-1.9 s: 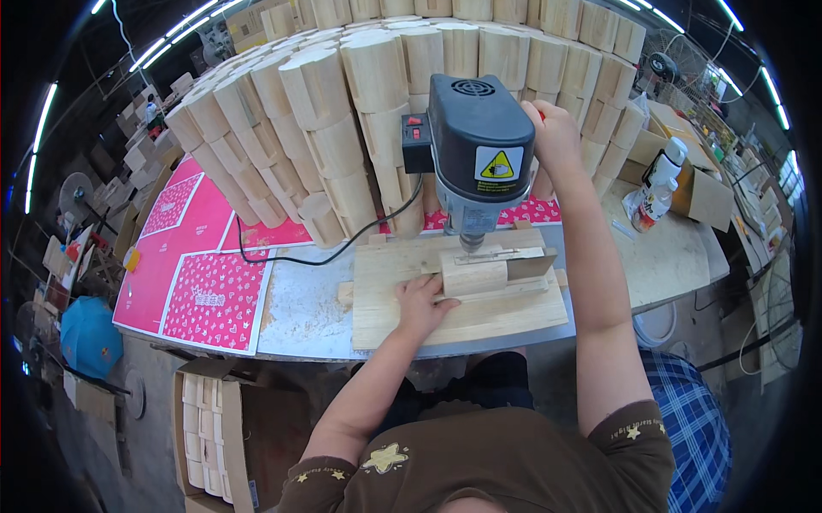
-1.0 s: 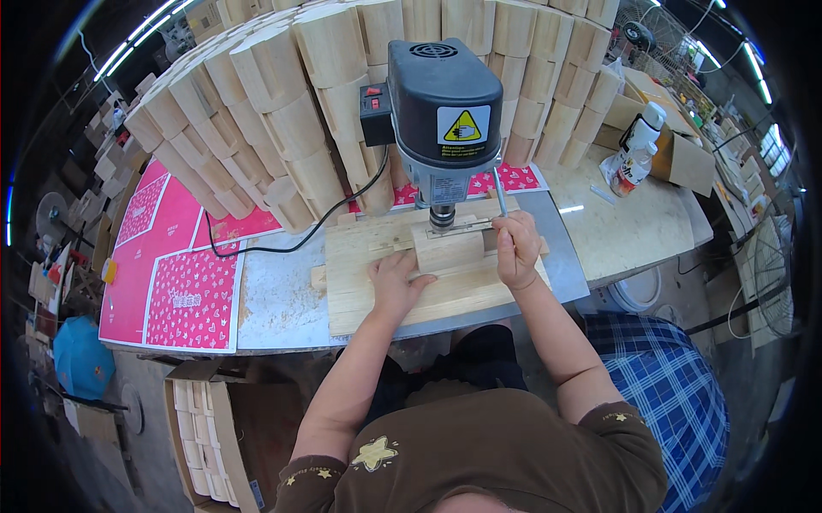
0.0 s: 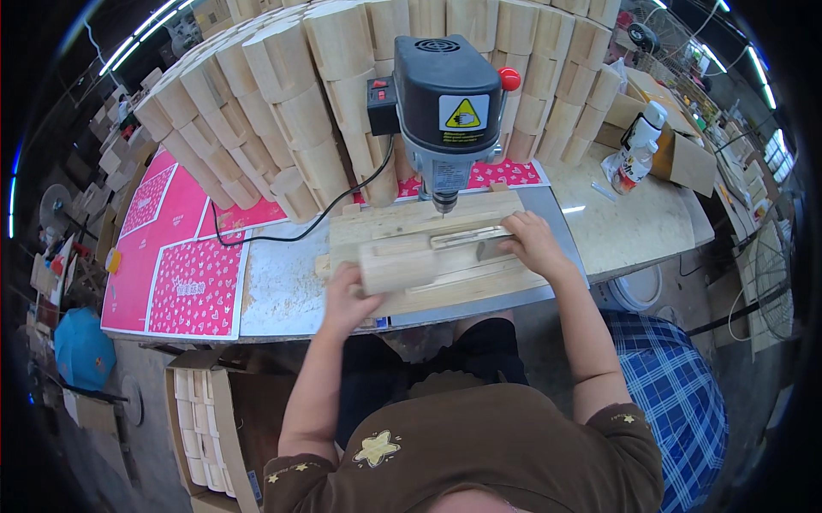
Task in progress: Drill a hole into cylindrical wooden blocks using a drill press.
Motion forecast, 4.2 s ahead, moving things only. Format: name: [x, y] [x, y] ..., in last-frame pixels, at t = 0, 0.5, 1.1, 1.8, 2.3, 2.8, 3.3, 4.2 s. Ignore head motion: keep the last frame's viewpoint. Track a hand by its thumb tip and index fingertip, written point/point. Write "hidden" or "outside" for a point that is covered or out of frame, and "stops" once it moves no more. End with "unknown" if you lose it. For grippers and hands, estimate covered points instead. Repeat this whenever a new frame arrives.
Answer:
cylindrical wooden block: [397, 264] [385, 286] [437, 249] [427, 241] [426, 242] [428, 242] [454, 238] [457, 236]
wood and metal drilling jig: [480, 251] [463, 274] [482, 243] [476, 234] [477, 236] [477, 235] [502, 231] [505, 229]
drill press lever with red knob: [509, 81] [509, 81] [509, 81] [509, 81] [514, 170] [512, 183] [524, 129] [516, 75]
left hand: [383, 290]/[374, 275] [361, 275]/[363, 293] [420, 290]/[406, 253] [414, 273]/[400, 247] [413, 275]/[400, 254] [412, 276]/[401, 247] [435, 271]/[419, 241] [440, 268]/[425, 244]
right hand: [503, 246]/[505, 228] [493, 265]/[492, 246] [489, 244]/[489, 212] [523, 88]/[534, 61] [517, 170]/[521, 175] [516, 188]/[511, 184] [521, 101]/[518, 112] [506, 56]/[506, 69]

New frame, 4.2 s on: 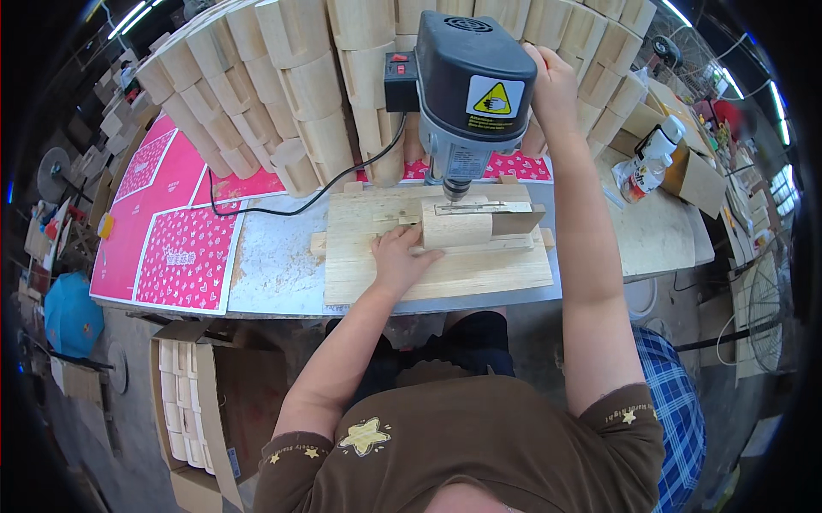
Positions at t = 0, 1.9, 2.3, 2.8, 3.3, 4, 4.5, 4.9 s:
cylindrical wooden block: [457, 226] [427, 228] [428, 227] [430, 228] [431, 229] [455, 228] stops
wood and metal drilling jig: [507, 223] [474, 226] [482, 225] [483, 226] [483, 226] [505, 225] stops
drill press lever with red knob: [538, 67] [546, 69] [546, 69] [529, 171] [546, 166] [530, 171] [530, 174] [543, 73]
left hand: [437, 257]/[423, 231] [421, 262]/[395, 223] [410, 261]/[398, 227] [411, 261]/[400, 227] [411, 263]/[399, 228] [434, 260]/[422, 227] [435, 260]/[422, 225] [439, 255]/[427, 229]
right hand: [531, 47]/[528, 60] [477, 234]/[477, 192] [536, 63]/[546, 51] [537, 191]/[530, 185] [546, 156]/[538, 156] [542, 184]/[534, 184] [542, 183]/[535, 186] [529, 77]/[524, 77]

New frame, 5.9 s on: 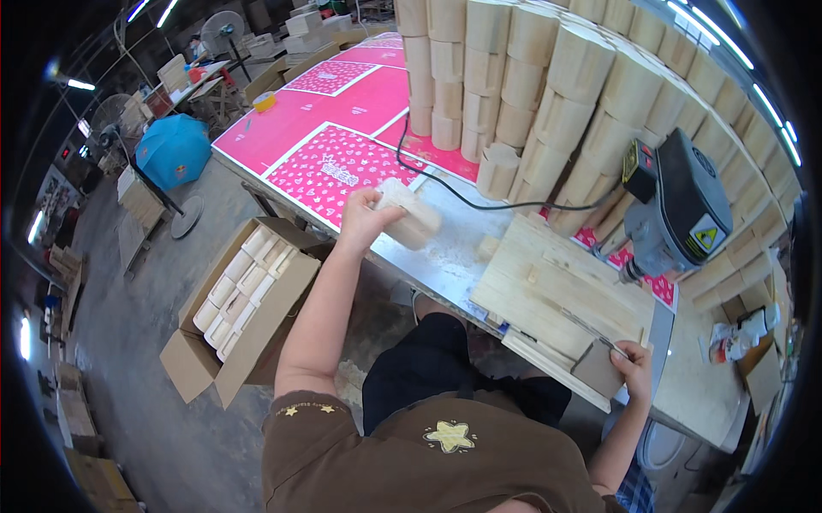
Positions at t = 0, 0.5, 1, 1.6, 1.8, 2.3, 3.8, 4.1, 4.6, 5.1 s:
cylindrical wooden block: [408, 214] [325, 155] [333, 150] stops
cylindrical wooden block: [497, 172] [497, 172] [497, 172] [478, 207] [524, 282] [532, 301] [574, 330] [578, 321] [585, 306] [578, 287]
wood and metal drilling jig: [584, 362] [588, 360] [588, 364] [592, 366] [589, 341] [590, 343] [608, 352] [611, 344] [616, 329] [611, 309]
left hand: [395, 208]/[388, 199] [324, 159]/[313, 144] [485, 180]/[475, 144] [467, 191]/[475, 179] [522, 270]/[529, 256] [537, 296]/[546, 283] [552, 283]/[569, 280] [536, 275]/[541, 268] [551, 328]/[557, 294] [544, 305]/[547, 277]
right hand: [611, 355]/[613, 349] [613, 355]/[616, 349] [610, 361]/[613, 353] [627, 383]/[633, 365] [610, 358]/[617, 343] [612, 352]/[618, 335] [615, 358]/[624, 342] unknown

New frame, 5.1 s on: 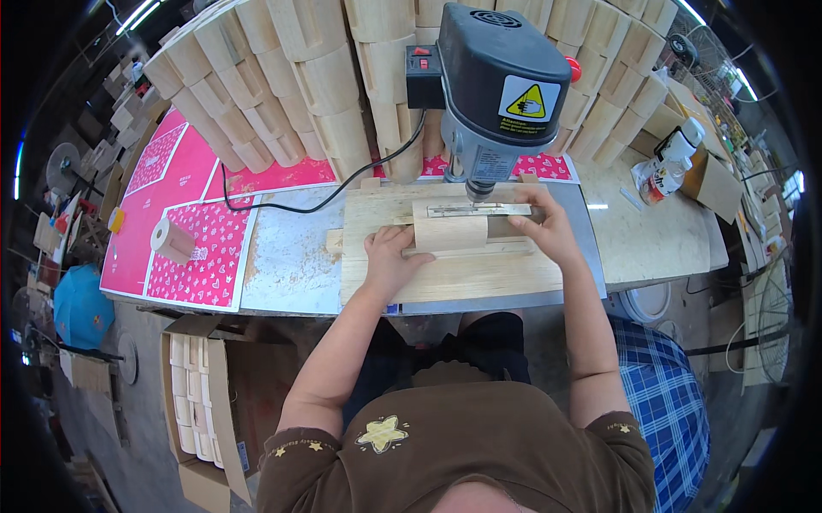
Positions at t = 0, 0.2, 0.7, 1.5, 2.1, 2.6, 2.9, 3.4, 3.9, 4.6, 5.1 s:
cylindrical wooden block: [451, 227] [453, 226] [453, 227] [459, 228] [474, 227] [471, 227] [476, 226] [395, 236] [422, 249] [456, 223] [453, 226]
wood and metal drilling jig: [500, 227] [504, 225] [504, 227] [509, 227] [524, 226] [522, 223] [525, 225] [493, 235] [493, 252] [503, 223] [504, 226]
drill press lever with red knob: [572, 71] [572, 71] [567, 163] [576, 72] [552, 184] [587, 143] [567, 72] stops
left hand: [429, 262]/[417, 233] [430, 261]/[420, 234] [429, 259]/[420, 231] [436, 257]/[427, 232] [451, 258]/[439, 234] [450, 254]/[441, 233] [461, 255]/[448, 231] [381, 258]/[371, 249] [402, 234]/[397, 250] [439, 264]/[425, 227] [431, 260]/[419, 229]
right hand: [517, 216]/[521, 190] [586, 116]/[586, 95] [579, 159]/[581, 174] [564, 45]/[562, 58] [553, 204]/[547, 205] [574, 122]/[570, 130] [564, 87]/[554, 91] [521, 229]/[527, 213] [512, 245]/[519, 228] [507, 226]/[512, 182] [570, 62]/[566, 55]

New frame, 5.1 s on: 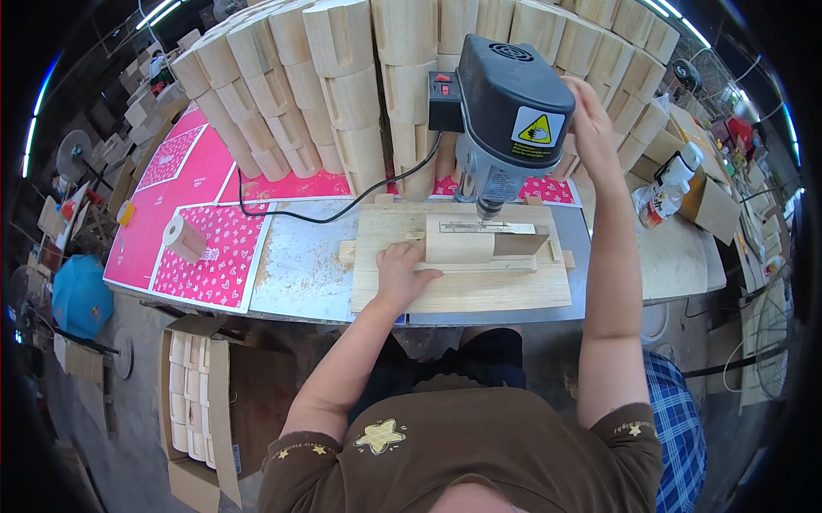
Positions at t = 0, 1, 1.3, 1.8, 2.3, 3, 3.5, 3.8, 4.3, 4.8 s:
cylindrical wooden block: [460, 242] [457, 243] [484, 241] [483, 244] [482, 241] [428, 260] [403, 278] [414, 270] [461, 262] [480, 245]
wood and metal drilling jig: [507, 244] [506, 244] [530, 243] [523, 245] [529, 244] [495, 260] [488, 274] [493, 271] [508, 260] [524, 251]
drill press lever with red knob: [570, 95] [576, 182] [582, 100] [548, 206] [579, 95] stops
left hand: [437, 274]/[428, 244] [435, 273]/[428, 245] [460, 271]/[452, 243] [459, 273]/[451, 244] [457, 274]/[450, 243] [405, 287]/[398, 269] [381, 266]/[373, 281] [393, 255]/[391, 274] [440, 285]/[431, 272] [459, 285]/[448, 250]
right hand: [573, 91]/[571, 84] [574, 170]/[571, 176] [573, 80]/[572, 98] [539, 231]/[536, 224] [566, 83]/[565, 93] [519, 248]/[525, 236] [513, 265]/[522, 249] [517, 264]/[525, 250] [512, 261]/[515, 231] [528, 256]/[537, 220]

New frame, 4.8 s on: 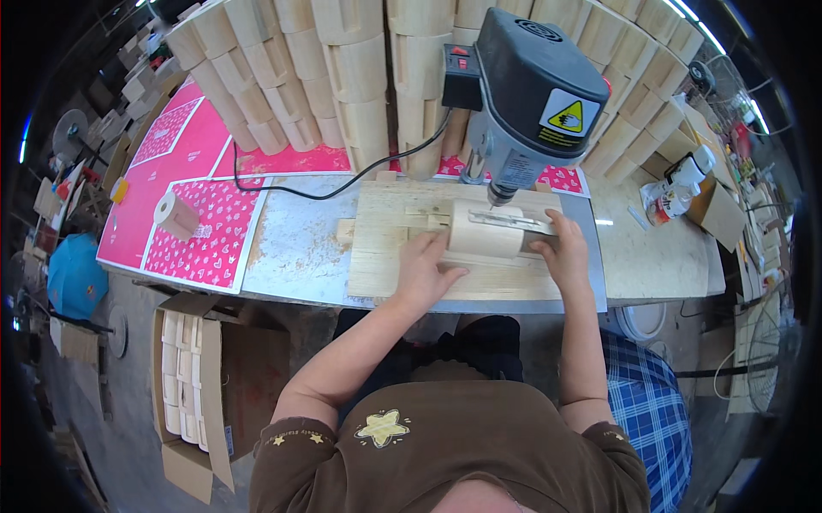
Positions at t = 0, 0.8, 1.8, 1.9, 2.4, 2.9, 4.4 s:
cylindrical wooden block: [485, 232] [464, 228] [487, 228] stops
wood and metal drilling jig: [530, 241] [514, 233] [536, 235] stops
drill press lever with red knob: [606, 87] [605, 96] [609, 92] [607, 121] [561, 198] [601, 83] [605, 87]
left hand: [461, 273]/[452, 236] [439, 260]/[430, 228] [456, 258]/[450, 226] [459, 261]/[452, 227] [460, 260]/[452, 227] [459, 261]/[450, 226] [464, 256]/[456, 230]
right hand: [534, 246]/[546, 210] [597, 82]/[598, 93] [599, 67]/[597, 81] [610, 91]/[604, 105] [555, 225]/[550, 211] [592, 71]/[590, 82] [589, 70]/[589, 87]

